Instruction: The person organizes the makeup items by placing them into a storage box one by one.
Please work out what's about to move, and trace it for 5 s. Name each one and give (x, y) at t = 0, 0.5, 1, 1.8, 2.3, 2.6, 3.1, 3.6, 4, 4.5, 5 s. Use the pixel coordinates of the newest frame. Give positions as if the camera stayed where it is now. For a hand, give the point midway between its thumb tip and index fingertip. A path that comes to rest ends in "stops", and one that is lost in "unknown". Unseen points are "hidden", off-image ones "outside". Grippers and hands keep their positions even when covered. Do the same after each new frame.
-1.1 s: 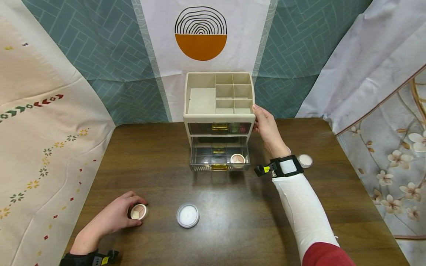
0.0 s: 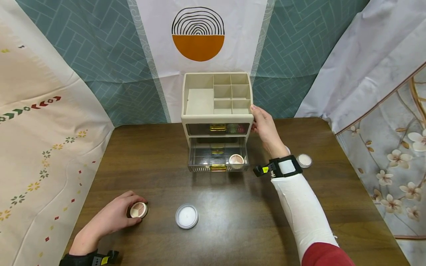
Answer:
small cream concealer jar: (138, 211) (146, 201) (159, 189) (190, 168) (201, 157) (207, 156) (212, 154) (217, 157) (222, 158) stops
left hand: (142, 212) (148, 203) (161, 191) (191, 170) (201, 159) (207, 155) (214, 154) (217, 158) (223, 158) (224, 155) (218, 149)

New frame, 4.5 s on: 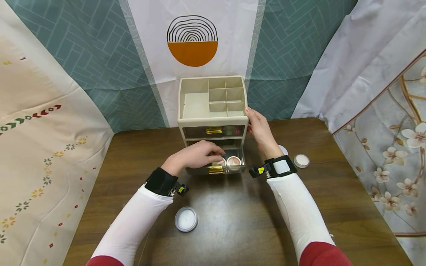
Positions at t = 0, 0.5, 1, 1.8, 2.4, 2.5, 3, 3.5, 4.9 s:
left hand: (222, 157) (215, 151) (181, 122) (179, 113) stops
right hand: (242, 110) (243, 110) (243, 109) (243, 110) (265, 132) (274, 138) (300, 153) (296, 160) (296, 165)

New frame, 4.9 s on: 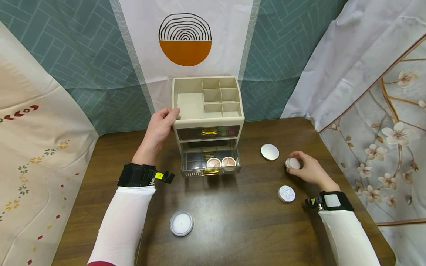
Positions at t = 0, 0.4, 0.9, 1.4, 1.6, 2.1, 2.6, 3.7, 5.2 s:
small white powder jar: (293, 164) (285, 162) (265, 157) (243, 155) (234, 154) (223, 156) (207, 153) (198, 159) (198, 166)
right hand: (288, 163) (279, 162) (258, 157) (238, 156) (229, 156) (216, 157) (200, 153) (190, 160) (197, 159)

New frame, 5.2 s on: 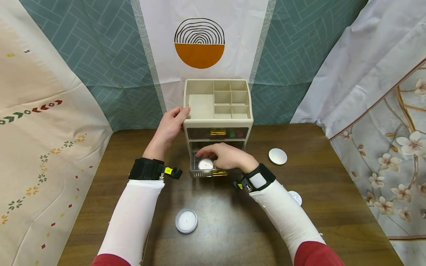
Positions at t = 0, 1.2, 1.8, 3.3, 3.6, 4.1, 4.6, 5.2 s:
right hand: (205, 159) (203, 157) (212, 155) (257, 157) (267, 161) (286, 175) (285, 194) (283, 198)

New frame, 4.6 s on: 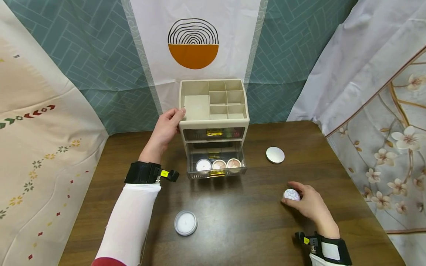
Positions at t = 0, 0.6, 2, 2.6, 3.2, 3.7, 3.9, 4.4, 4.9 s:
round jar with patterned white lid: (291, 197) (291, 196) (291, 195) (291, 195) (292, 194) (287, 190) (282, 184) (267, 162) (236, 154)
right hand: (283, 193) (281, 196) (284, 195) (285, 194) (286, 193) (280, 187) (276, 181) (261, 162) (228, 155)

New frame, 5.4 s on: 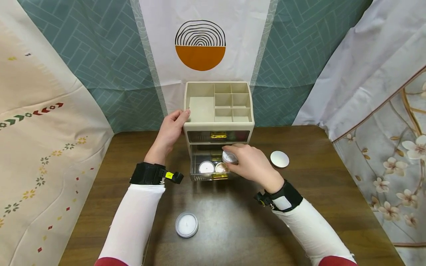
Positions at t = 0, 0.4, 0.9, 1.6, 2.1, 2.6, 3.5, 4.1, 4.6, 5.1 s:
clear drawer with gold handle: (219, 165) (219, 165) (219, 165) (219, 165) (219, 165) (219, 165) (219, 164) (220, 159) (218, 154) (218, 151)
right hand: (223, 157) (220, 157) (220, 158) (219, 153) (231, 170) (214, 187) (215, 183) (216, 175) (214, 163) (213, 156)

